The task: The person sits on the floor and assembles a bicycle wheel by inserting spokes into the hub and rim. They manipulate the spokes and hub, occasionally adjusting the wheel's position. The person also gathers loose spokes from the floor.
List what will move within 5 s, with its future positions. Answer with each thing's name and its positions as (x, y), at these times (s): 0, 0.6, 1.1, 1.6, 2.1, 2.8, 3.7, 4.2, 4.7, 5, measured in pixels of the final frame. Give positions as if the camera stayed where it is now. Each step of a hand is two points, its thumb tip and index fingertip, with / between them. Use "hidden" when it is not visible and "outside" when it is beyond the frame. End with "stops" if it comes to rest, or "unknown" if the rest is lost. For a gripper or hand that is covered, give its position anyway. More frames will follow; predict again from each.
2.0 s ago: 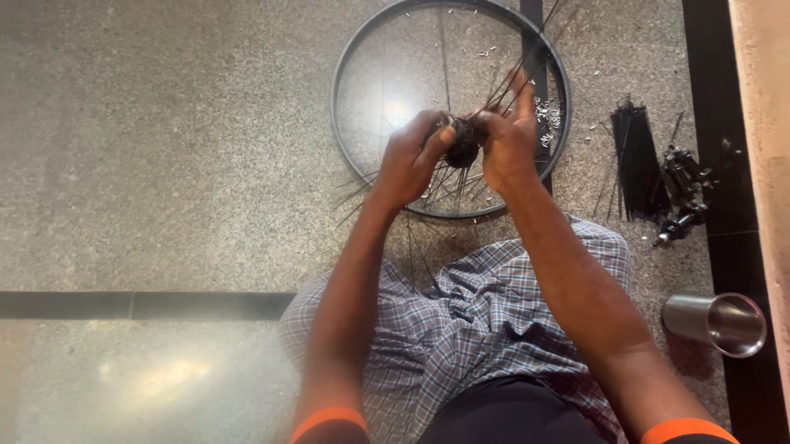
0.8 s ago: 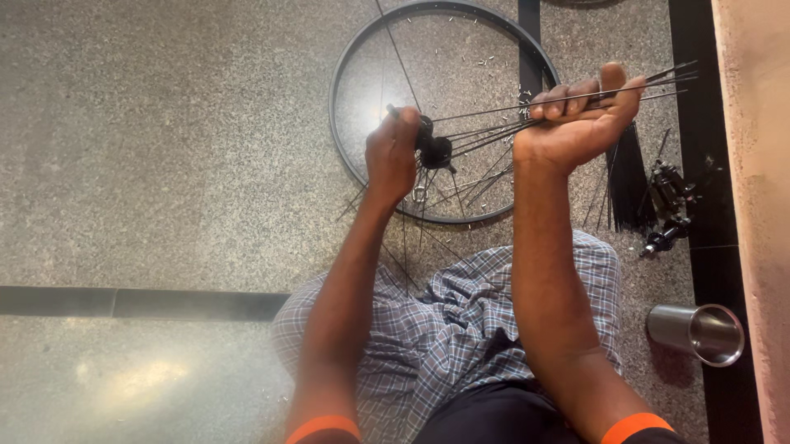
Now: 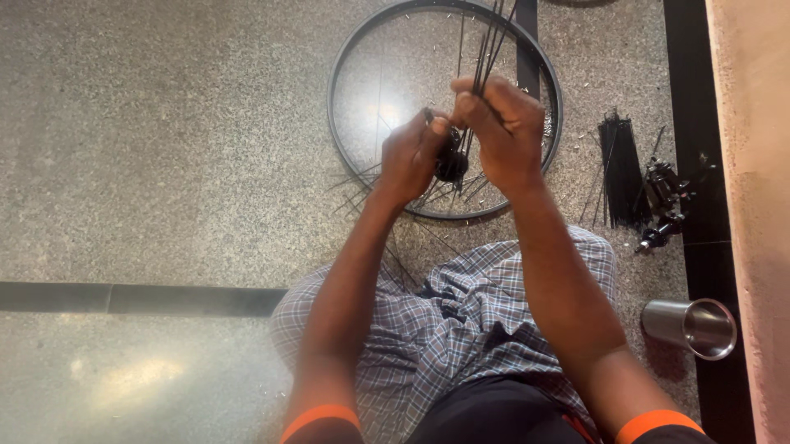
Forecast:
black bicycle wheel hub: (448, 155) (445, 150) (438, 151) (437, 149) (424, 121) (414, 139) (428, 152) (415, 140) (419, 140) (429, 144)
bunch of black spokes: (483, 72) (484, 103) hidden hidden hidden hidden hidden hidden hidden hidden
bunch of black spokes: hidden hidden hidden hidden hidden (472, 137) (484, 113) (512, 122) (522, 112) (466, 103)
left hand: (433, 121)/(444, 127) (449, 114)/(443, 123) (424, 110)/(440, 129) (446, 100)/(446, 108) (428, 96)/(428, 92) (408, 104)/(417, 108) (429, 129)/(436, 127) (411, 107)/(423, 115) (406, 108)/(416, 104) (430, 120)/(437, 112)
right hand: (466, 95)/(455, 89) (465, 131)/(464, 114) (461, 159)/(450, 134) (427, 182)/(438, 168) (433, 170)/(435, 163) (443, 173)/(449, 147) (449, 133)/(451, 144) (498, 119)/(499, 124) (532, 114)/(529, 110) (453, 114)/(450, 103)

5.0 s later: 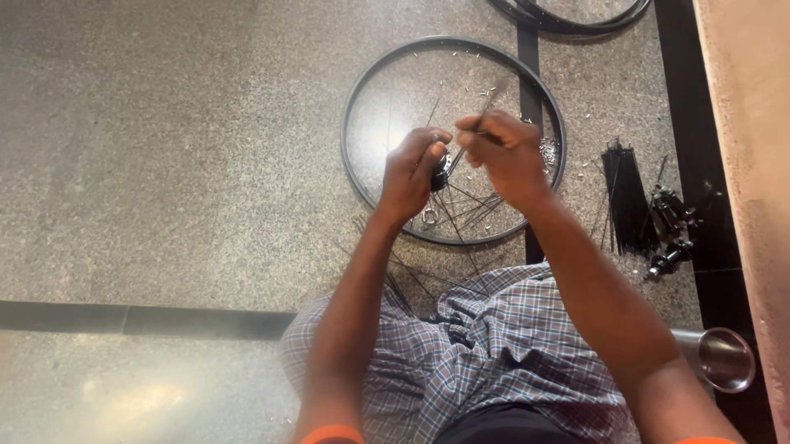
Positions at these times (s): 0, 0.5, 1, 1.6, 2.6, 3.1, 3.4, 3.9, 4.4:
black bicycle wheel hub: (438, 168) (433, 165) (429, 165) (427, 164) (418, 163) (467, 179) (472, 140) (442, 172) (432, 200)
bunch of black spokes: hidden hidden hidden hidden hidden hidden (499, 93) (465, 98) (415, 116)
left hand: (439, 145)/(445, 138) (431, 136)/(436, 129) (418, 131)/(434, 128) (421, 136)/(435, 141) (401, 131)/(416, 133) (476, 179)/(470, 165) (451, 153)/(442, 147) (408, 136)/(421, 142) (424, 156)/(428, 159)
right hand: (460, 139)/(458, 129) (455, 161)/(456, 151) (446, 197)/(444, 186) (448, 191)/(445, 174) (447, 193)/(448, 188) (498, 165)/(453, 155) (471, 147)/(460, 145) (431, 185)/(453, 135) (481, 114)/(478, 98)

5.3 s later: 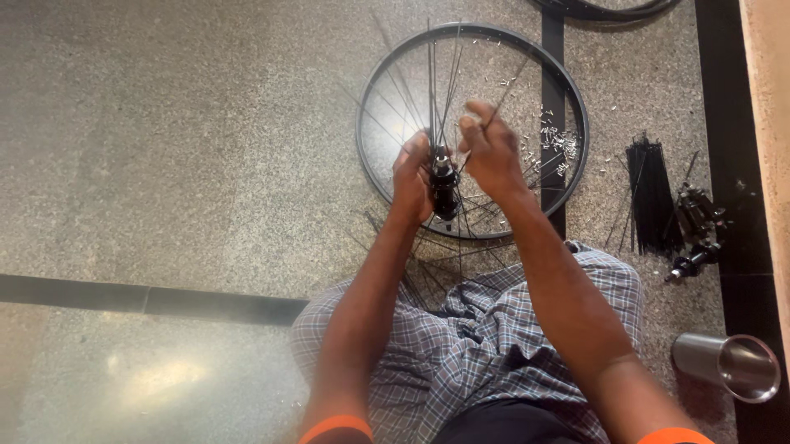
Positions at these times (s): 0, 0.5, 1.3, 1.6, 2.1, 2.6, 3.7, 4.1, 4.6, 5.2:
black bicycle wheel hub: (444, 187) (436, 175) (461, 187) (471, 161) (462, 169) (458, 163) (452, 154) (453, 159) (454, 160) (471, 179)
bunch of black spokes: (434, 92) (427, 65) (474, 102) (459, 107) (451, 91) (456, 74) (525, 105) (498, 93) (468, 63) (525, 117)
left hand: (419, 134)/(432, 131) (403, 130)/(425, 127) (441, 132)/(459, 149) (476, 158)/(469, 146) (476, 171)/(465, 141) (465, 163)/(459, 139) (468, 155)/(450, 137) (466, 158)/(446, 118) (467, 142)/(449, 145) (497, 190)/(475, 168)
right hand: (469, 121)/(465, 112) (468, 135)/(464, 127) (499, 138)/(497, 134) (506, 120)/(503, 120) (500, 113)/(497, 111) (480, 136)/(472, 138) (448, 170)/(462, 141) (449, 191)/(455, 165) (459, 176)/(472, 160) (499, 127)/(525, 87)

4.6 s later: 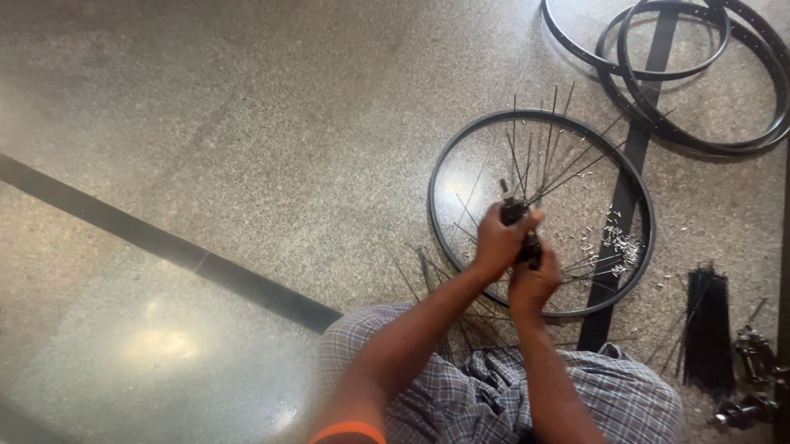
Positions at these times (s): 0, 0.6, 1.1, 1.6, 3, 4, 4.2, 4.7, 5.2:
black bicycle wheel hub: (521, 231) (533, 252) (532, 251) (523, 237) (530, 199) (556, 209) (555, 205) (557, 212) (546, 210)
bunch of black spokes: (555, 154) (598, 210) (606, 205) (580, 209) hidden hidden hidden hidden hidden
single black spoke: hidden hidden hidden hidden (530, 263) (629, 168) (667, 171) (658, 163) (632, 151)
single black spoke: hidden hidden hidden hidden (483, 132) (533, 140) (520, 134) (528, 124) (515, 126)
left hand: (539, 217)/(519, 217) (555, 268)/(538, 244) (544, 257)/(541, 234) (544, 253)/(525, 236) (537, 202)/(529, 191) (569, 224)/(553, 206) (564, 217)/(551, 200) (565, 212)/(556, 203) (542, 199)/(546, 200)
right hand: (521, 247)/(537, 236) (573, 211)/(602, 186) (577, 196)/(625, 168) (537, 197)/(628, 174) (523, 270)/(522, 266) (598, 171)/(598, 156) (636, 152)/(609, 149) (611, 146)/(597, 156) (616, 163)/(607, 156)

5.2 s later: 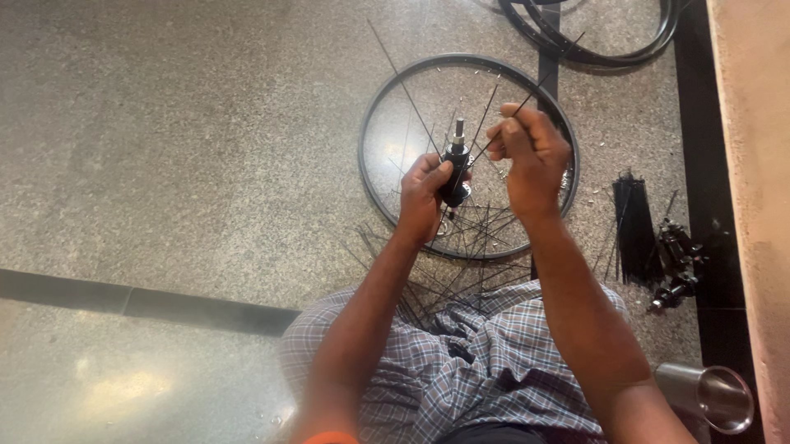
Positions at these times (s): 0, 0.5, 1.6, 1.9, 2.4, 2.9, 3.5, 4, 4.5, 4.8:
black bicycle wheel hub: (454, 173) (452, 172) (426, 167) (452, 193) (450, 187) (458, 185) (439, 170) (515, 202) (645, 231) (670, 259)
single black spoke: (523, 104) (492, 127) hidden hidden hidden hidden hidden hidden hidden hidden
single black spoke: (404, 86) (399, 86) (437, 98) (447, 101) (496, 107) (470, 112) hidden hidden hidden hidden
left hand: (448, 164)/(452, 160) (448, 163)/(448, 161) (431, 161)/(415, 161) (440, 166)/(446, 173) (449, 167)/(441, 158) (456, 173)/(456, 164) (425, 153)/(431, 141) (511, 217)/(507, 196) (511, 223)/(509, 215) (641, 257)/(643, 246)
right hand: (510, 120)/(501, 112) (495, 131)/(492, 119) (453, 231)/(457, 233) (472, 136)/(472, 127) (473, 131)/(468, 136) (468, 118)/(463, 119) (451, 209)/(455, 193) (507, 207)/(503, 201) (630, 243)/(648, 242) (652, 272)/(649, 275)

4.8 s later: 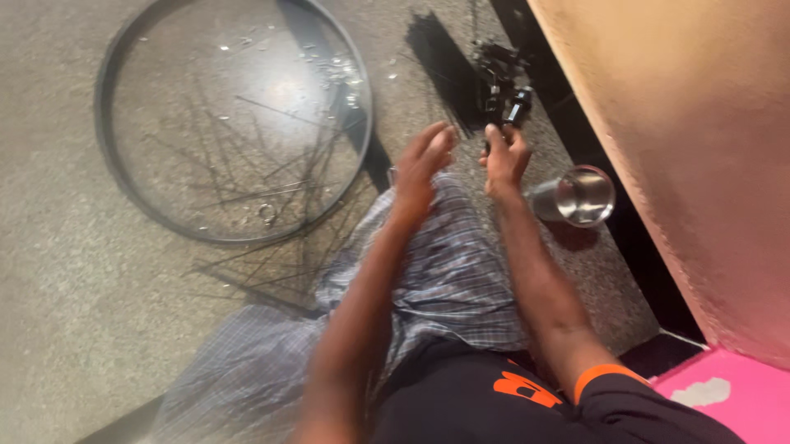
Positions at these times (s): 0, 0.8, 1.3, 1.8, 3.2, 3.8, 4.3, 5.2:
black bicycle wheel hub: (494, 111) (516, 119) (510, 143) stops
black bicycle rim: (233, 113) (233, 113) (233, 113) (233, 113) (229, 131) (210, 129) (190, 140) (187, 141)
left hand: (441, 147)/(445, 129) (513, 150)/(507, 141) (242, 241)/(237, 239) (239, 247)/(226, 254) (222, 247)/(218, 266) (181, 239)/(189, 249) (112, 253)/(150, 246) (141, 243)/(156, 255)
right hand: (490, 128)/(492, 129) (517, 141)/(533, 137) (284, 193)/(281, 179) (284, 223)/(282, 193) (278, 255)/(279, 252) (264, 274)/(246, 267) (246, 296)/(232, 289) (217, 240)/(223, 228)

